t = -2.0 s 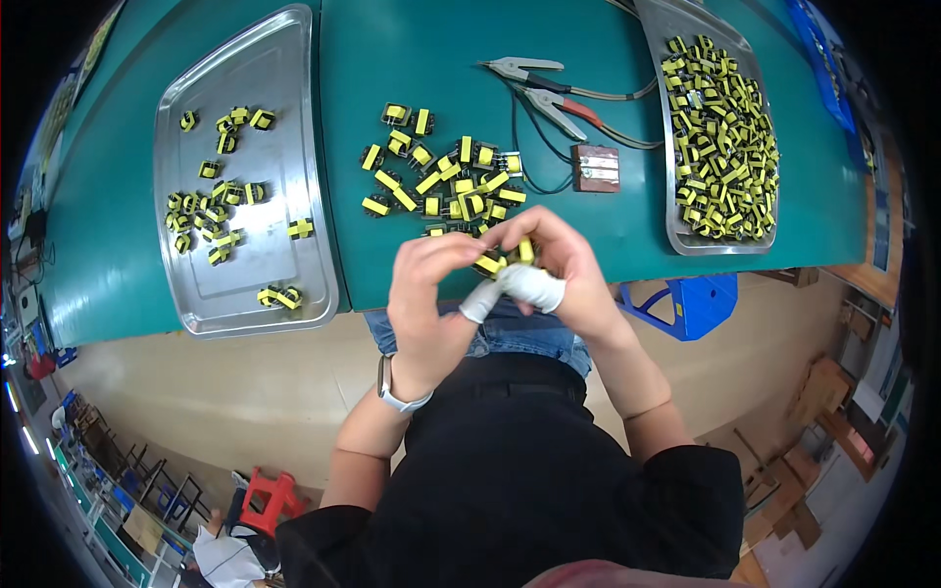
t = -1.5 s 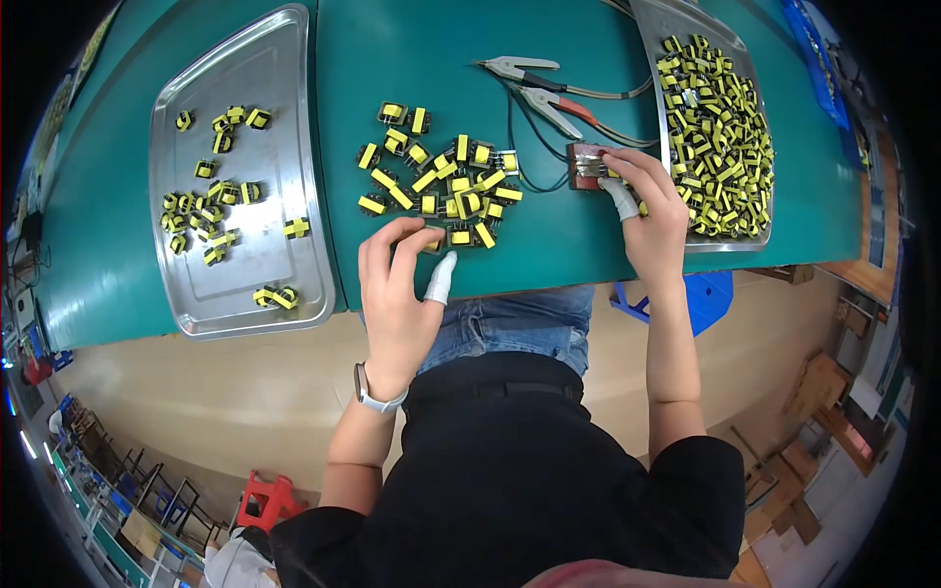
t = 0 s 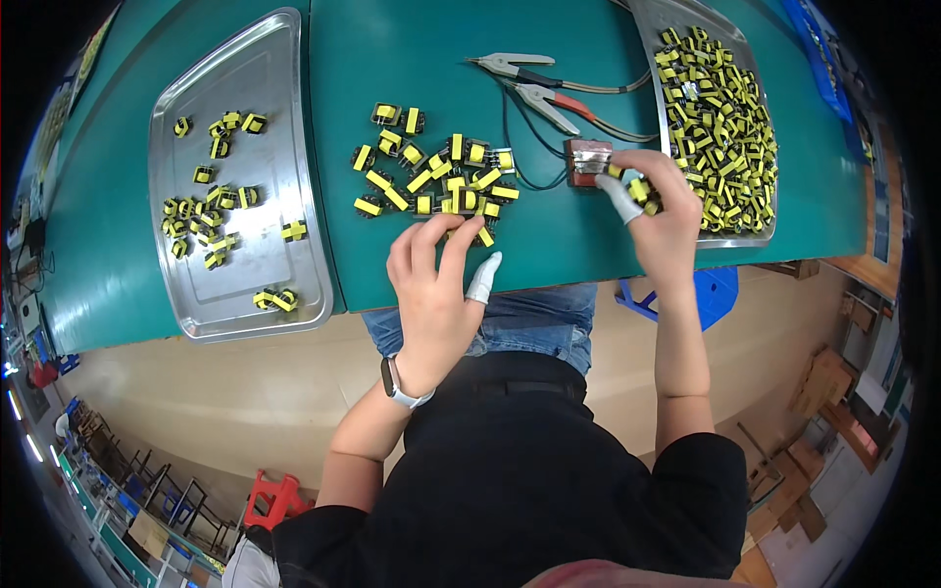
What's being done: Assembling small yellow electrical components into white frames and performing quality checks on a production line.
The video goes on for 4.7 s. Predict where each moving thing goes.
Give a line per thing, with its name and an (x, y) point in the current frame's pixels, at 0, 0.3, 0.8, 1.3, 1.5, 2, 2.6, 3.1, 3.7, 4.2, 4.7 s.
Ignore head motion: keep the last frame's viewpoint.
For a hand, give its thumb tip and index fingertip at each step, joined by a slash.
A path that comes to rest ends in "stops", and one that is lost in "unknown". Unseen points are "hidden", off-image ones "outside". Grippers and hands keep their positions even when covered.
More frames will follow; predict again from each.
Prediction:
bunch of yellow transformers: (648, 203) (652, 202) (590, 267) (624, 228) (660, 189) (643, 194) (628, 238) hidden hidden hidden hidden
yellow and black transformer: (613, 172) (619, 171) (599, 240) hidden hidden hidden hidden hidden hidden hidden hidden
yellow and black transformer: (485, 235) (501, 237) (534, 261) (574, 234) (616, 167) (613, 161) (620, 192) hidden hidden hidden hidden
yellow and black transformer: (490, 209) (490, 209) (490, 209) (490, 209) (490, 209) (490, 209) (490, 209) (490, 209) (520, 234) (621, 167) (622, 165)
yellow and black transformer: (464, 236) (464, 236) (464, 236) (464, 236) (464, 236) (464, 236) (464, 236) (464, 236) (473, 235) (506, 237) (540, 239)
left hand: (487, 260)/(480, 224) (492, 261)/(500, 237) (539, 276)/(522, 244) (533, 260)/(549, 233) (512, 239)/(526, 209) (568, 234)/(592, 188) (631, 256)/(643, 219) (496, 255)/(489, 215) (477, 259)/(487, 232) (534, 261)/(544, 236) (546, 256)/(555, 218)
right hand: (608, 184)/(619, 163) (618, 186)/(621, 164) (604, 250)/(570, 245) (585, 244)/(575, 227) (625, 186)/(619, 163) (624, 182)/(611, 149) (645, 191)/(604, 175) (746, 127)/(765, 122) (535, 248)/(521, 224) (610, 186)/(614, 148) (626, 182)/(613, 148)

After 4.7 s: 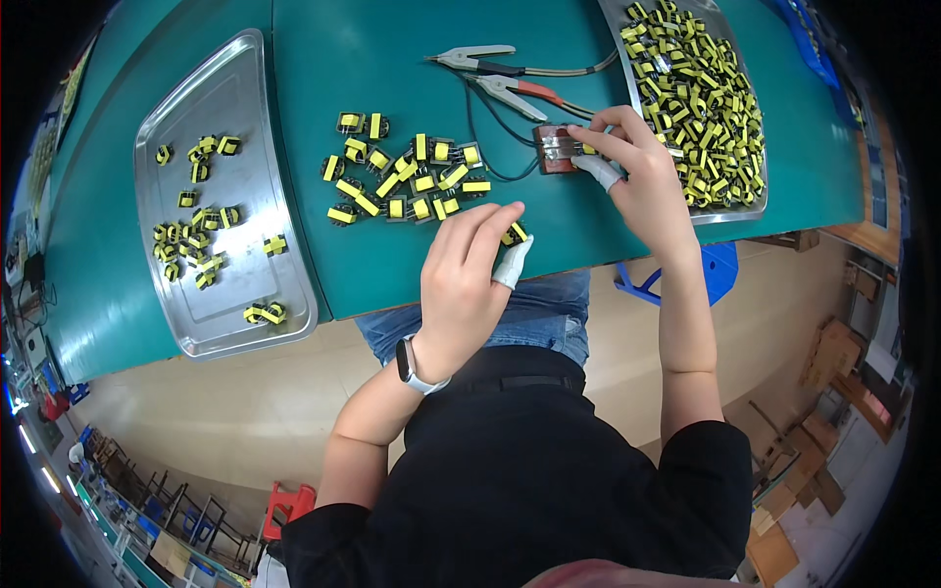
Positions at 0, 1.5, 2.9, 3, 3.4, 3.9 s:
yellow and black transformer: (588, 147) (561, 210) hidden hidden hidden hidden
yellow and black transformer: (513, 232) (548, 180) hidden hidden hidden hidden
yellow and black transformer: (475, 187) (527, 202) (571, 173) (602, 162) (624, 162) (633, 201)
yellow and black transformer: hidden hidden (528, 178) (557, 154) (588, 144) (622, 170)
left hand: (514, 249)/(515, 209) (541, 227)/(513, 187) (491, 203)/(517, 143) (461, 197)/(479, 138) (446, 202)/(474, 164) (444, 226)/(479, 202)
right hand: (592, 164)/(574, 131) (578, 154)/(528, 177) (533, 191)/(527, 162) (556, 174)/(554, 145) (590, 160)/(587, 139) (655, 171)/(606, 143)

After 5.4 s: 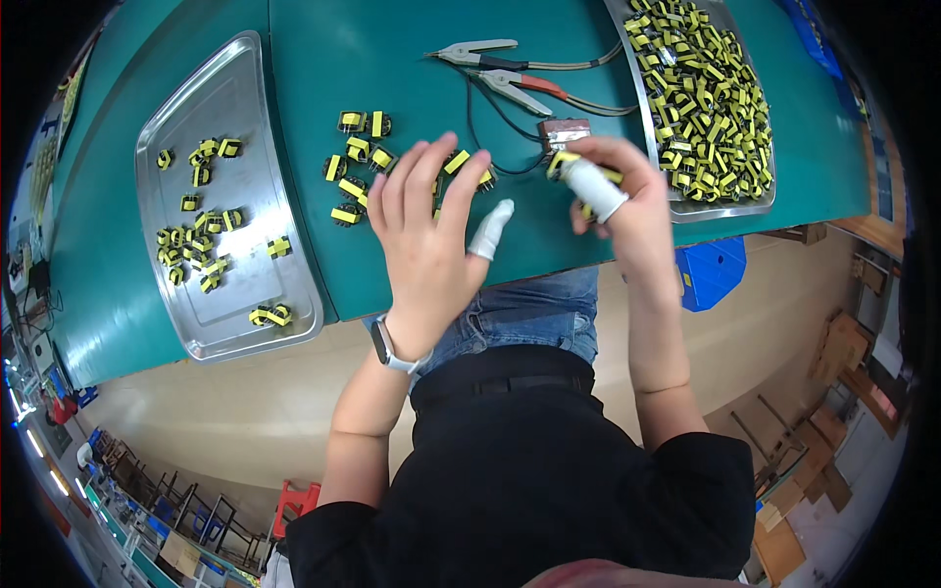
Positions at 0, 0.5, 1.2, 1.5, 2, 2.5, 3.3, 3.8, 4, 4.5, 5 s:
yellow and black transformer: (562, 165) (592, 143) hidden hidden hidden hidden hidden hidden hidden hidden hidden
yellow and black transformer: (484, 178) (484, 195) (474, 200) (489, 211) (528, 195) (584, 143) (592, 141) (542, 221) (541, 228) (583, 206) (629, 184)
yellow and black transformer: hidden hidden (451, 198) (451, 198) (451, 198) (487, 207) (480, 227) (508, 243) (519, 243) (590, 145) (632, 156)
yellow and black transformer: hidden hidden hidden hidden hidden hidden hidden hidden hidden (451, 217) (467, 207)
left hand: (502, 206)/(482, 158) (485, 211)/(480, 177) (447, 247)/(418, 202) (434, 243)/(429, 179) (449, 234)/(448, 185) (481, 227)/(481, 192) (469, 240)/(488, 207) (521, 259)/(498, 234) (528, 262)/(497, 228) (466, 231)/(433, 203) (467, 228)/(459, 208)
right hand: (572, 174)/(565, 146) (589, 134)/(590, 134) (604, 118)/(599, 83) (497, 239)/(494, 207) (522, 219)/(525, 183) (590, 157)/(579, 128) (608, 159)/(583, 127) (556, 186)/(524, 198) (533, 231)/(517, 213) (613, 157)/(593, 134) (670, 150)/(611, 123)

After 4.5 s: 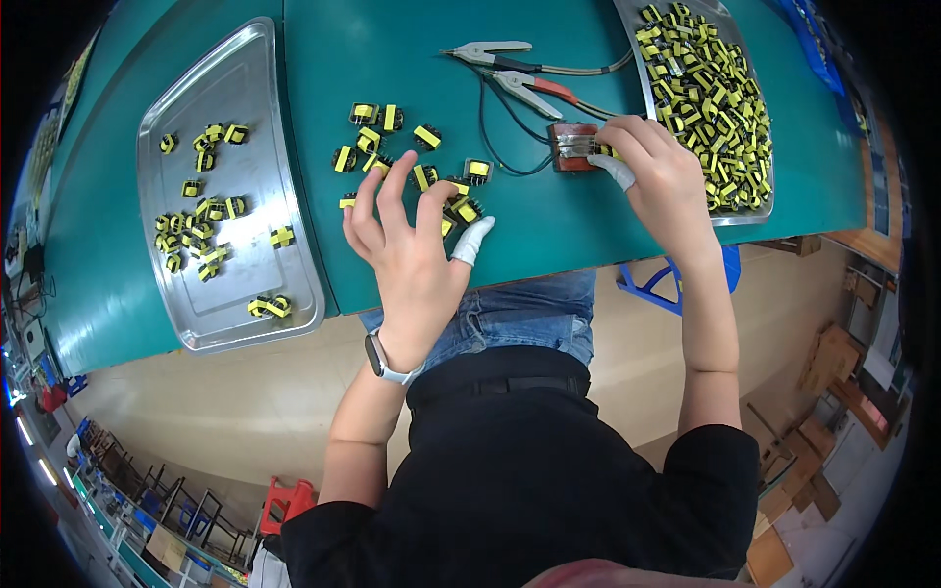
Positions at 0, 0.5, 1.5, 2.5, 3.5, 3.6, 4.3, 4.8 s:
yellow and black transformer: (600, 205) (643, 187) hidden hidden hidden hidden hidden hidden
yellow and black transformer: (604, 148) (648, 160) hidden hidden hidden hidden hidden hidden
yellow and black transformer: (466, 210) (483, 201) (611, 148) (548, 186) hidden hidden hidden hidden
yellow and black transformer: (476, 171) (476, 171) (476, 171) (514, 194) (549, 188) (549, 188) hidden hidden
yellow and black transformer: hidden hidden hidden (454, 195) (523, 209) (524, 210) (595, 142) (628, 131)
left hand: (480, 225)/(450, 195) (481, 223)/(476, 202) (499, 202)/(473, 161) (484, 221)/(499, 172) (517, 236)/(511, 197) (521, 240)/(512, 198) (466, 213)/(380, 126) (468, 190)/(423, 106)
right hand: (625, 161)/(609, 138) (683, 157)/(630, 127) (611, 142)/(604, 128) (512, 212)/(519, 177) (566, 189)/(531, 182) (557, 196)/(526, 182) (592, 131)/(601, 132) (633, 128)/(640, 115)

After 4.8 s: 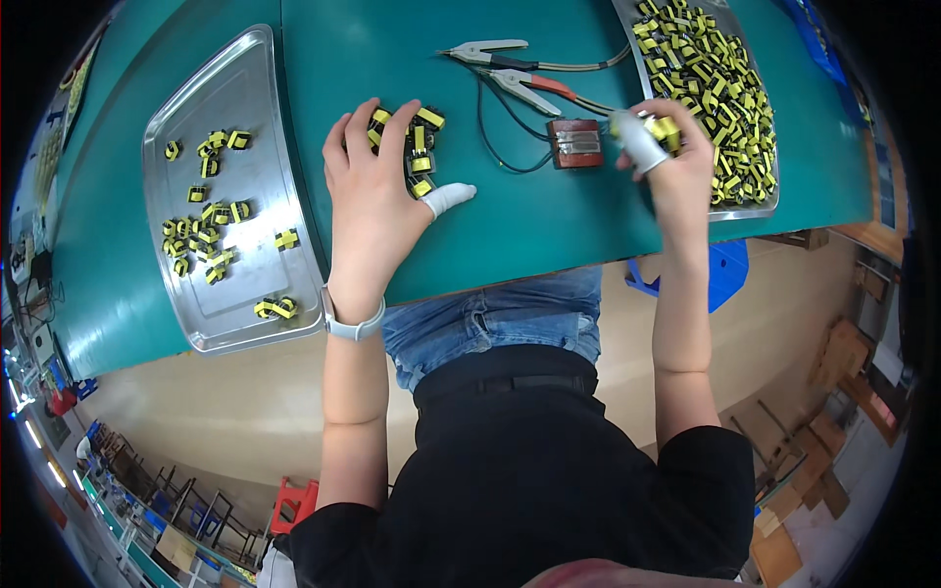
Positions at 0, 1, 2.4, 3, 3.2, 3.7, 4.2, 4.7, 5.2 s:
yellow and black transformer: hidden (485, 163) (592, 152) (637, 157) (636, 155) (630, 170) hidden hidden hidden
yellow and black transformer: hidden (478, 221) (529, 215) (604, 145) (603, 143) (599, 151) hidden hidden hidden
yellow and black transformer: hidden (473, 194) hidden (486, 202) (491, 203) (522, 207) (586, 155) (595, 145) hidden
yellow and black transformer: hidden hidden hidden hidden hidden hidden (478, 186) (485, 186) (562, 157)
left hand: (462, 190)/(414, 109) (441, 227)/(463, 166) (519, 229)/(516, 205) (487, 224)/(483, 190) (482, 220)/(486, 191) (514, 224)/(515, 191) (487, 213)/(485, 162) (475, 206)/(477, 177) (478, 222)/(450, 166)
right hand: (625, 122)/(632, 108) (519, 175)/(475, 149) (597, 146)/(583, 143) (589, 162)/(593, 133) (593, 156)/(593, 131) (586, 159)/(580, 134) (582, 176)/(576, 148) (593, 158)/(583, 130) (560, 158)/(570, 135)

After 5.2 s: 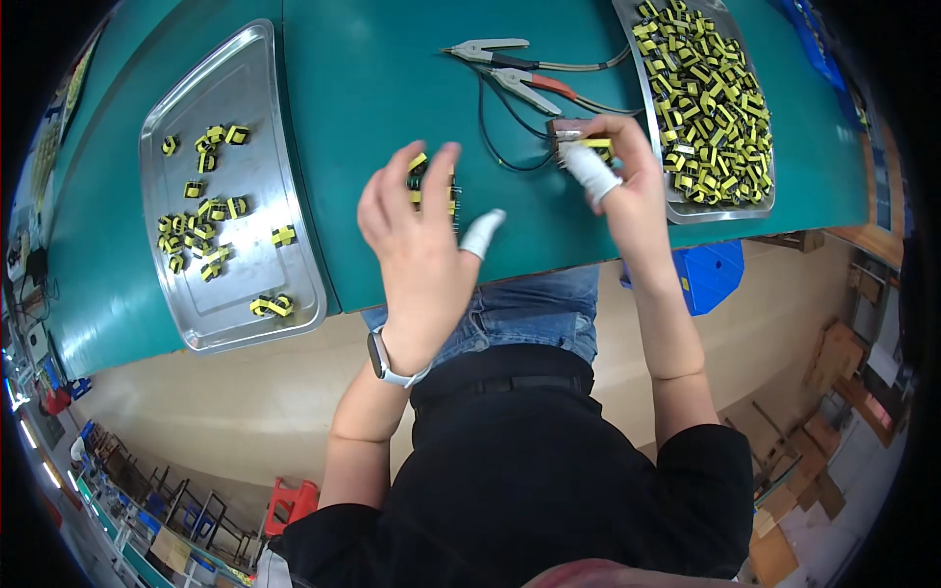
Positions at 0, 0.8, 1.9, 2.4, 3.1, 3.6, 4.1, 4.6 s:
yellow and black transformer: (569, 154) (636, 155) hidden hidden hidden hidden hidden hidden
yellow and black transformer: hidden (455, 176) (604, 139) (595, 155) (611, 157) (642, 148) (691, 143) (791, 74)
yellow and black transformer: hidden hidden (449, 176) (479, 158) (559, 165) (596, 142) (642, 125) hidden
yellow and black transformer: hidden hidden hidden hidden (427, 193) (444, 184) (467, 184) (500, 171)
left hand: (484, 217)/(458, 159) (453, 209)/(454, 167) (481, 197)/(457, 148) (487, 174)/(478, 146) (501, 214)/(480, 166) (478, 206)/(483, 175) (496, 208)/(506, 179) (495, 207)/(508, 157)
right hand: (568, 155)/(578, 133) (668, 148)/(620, 119) (601, 131)/(592, 122) (611, 138)/(574, 129) (575, 157)/(572, 135) (594, 134)/(614, 127) (650, 124)/(668, 108) (782, 65)/(790, 50)

